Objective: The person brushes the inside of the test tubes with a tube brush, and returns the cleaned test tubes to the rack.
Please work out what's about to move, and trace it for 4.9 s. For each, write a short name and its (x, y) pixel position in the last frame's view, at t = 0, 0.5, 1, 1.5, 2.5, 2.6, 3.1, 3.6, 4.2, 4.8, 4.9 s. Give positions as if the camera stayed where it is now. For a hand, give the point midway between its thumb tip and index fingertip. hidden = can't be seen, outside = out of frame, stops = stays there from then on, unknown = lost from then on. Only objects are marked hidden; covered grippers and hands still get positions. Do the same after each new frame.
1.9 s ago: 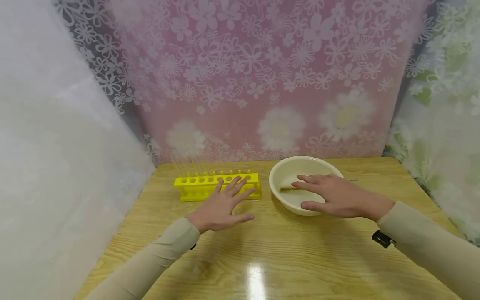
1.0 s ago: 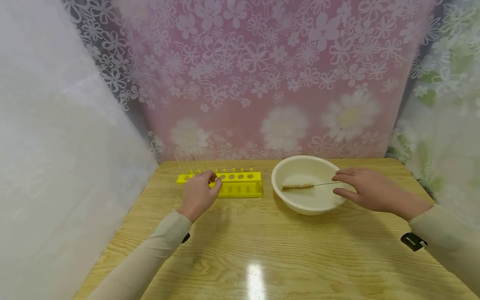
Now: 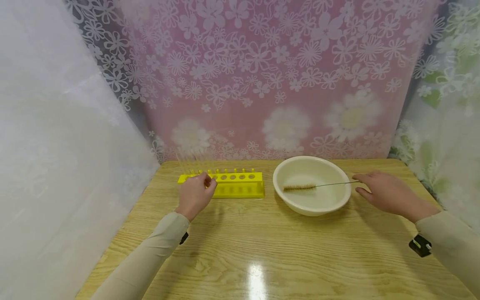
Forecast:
wire-handled tube brush: (321, 185) (321, 189) (321, 189) (322, 190) (326, 185) (326, 185) (327, 181) (329, 177) (331, 172) (332, 166) (332, 166)
clear glass test tube: (211, 171) (211, 171) (211, 171) (210, 171) (211, 169) (211, 168) (210, 162) (212, 157) (230, 161) (245, 170) (246, 173)
left hand: (219, 183) (216, 179) (212, 174) (218, 174) (219, 173) (219, 173) (217, 164) (219, 160) (240, 163) (255, 173) (256, 176)
right hand: (357, 186) (355, 194) (354, 191) (359, 190) (365, 187) (365, 187) (368, 184) (370, 180) (374, 174) (377, 169) (377, 167)

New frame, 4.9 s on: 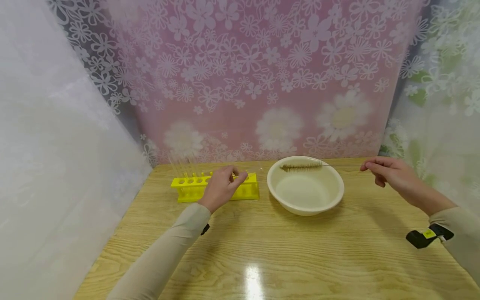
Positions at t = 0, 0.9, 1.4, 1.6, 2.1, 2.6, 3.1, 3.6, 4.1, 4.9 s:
wire-handled tube brush: (324, 166) (321, 170) (322, 172) (322, 173) (322, 175) (323, 183) (318, 183) (295, 184) (271, 190) (270, 192)
clear glass test tube: (239, 174) (246, 182) (250, 183) (250, 183) (250, 183) (252, 185) (254, 190) (258, 188) (265, 191) (263, 192)
left hand: (249, 177) (257, 186) (260, 186) (260, 186) (262, 187) (262, 188) (265, 192) (268, 192) (278, 195) (278, 194)
right hand: (368, 166) (366, 165) (366, 168) (366, 169) (366, 175) (367, 183) (360, 180) (335, 179) (310, 188) (309, 193)

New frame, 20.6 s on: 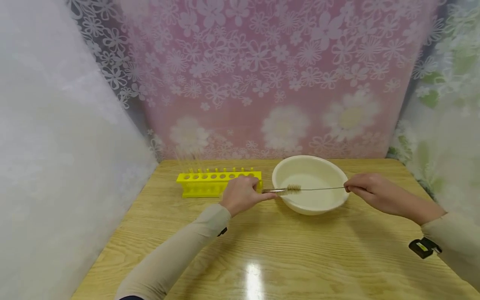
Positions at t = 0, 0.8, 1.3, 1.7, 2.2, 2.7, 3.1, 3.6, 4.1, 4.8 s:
wire-handled tube brush: (307, 189) (276, 193) (317, 189) (304, 191) (275, 194) (301, 192) (314, 190) (289, 195) (277, 194) (319, 190)
clear glass test tube: (255, 191) (268, 192) (253, 191) (261, 191) (267, 192) (259, 192) (255, 192) (265, 194) (268, 193) (255, 193)
left hand: (269, 196) (282, 197) (266, 195) (274, 196) (281, 197) (274, 197) (268, 197) (278, 200) (282, 199) (267, 196)
right hand: (349, 189) (317, 195) (359, 189) (346, 190) (316, 196) (342, 192) (356, 189) (330, 194) (319, 197) (364, 187)

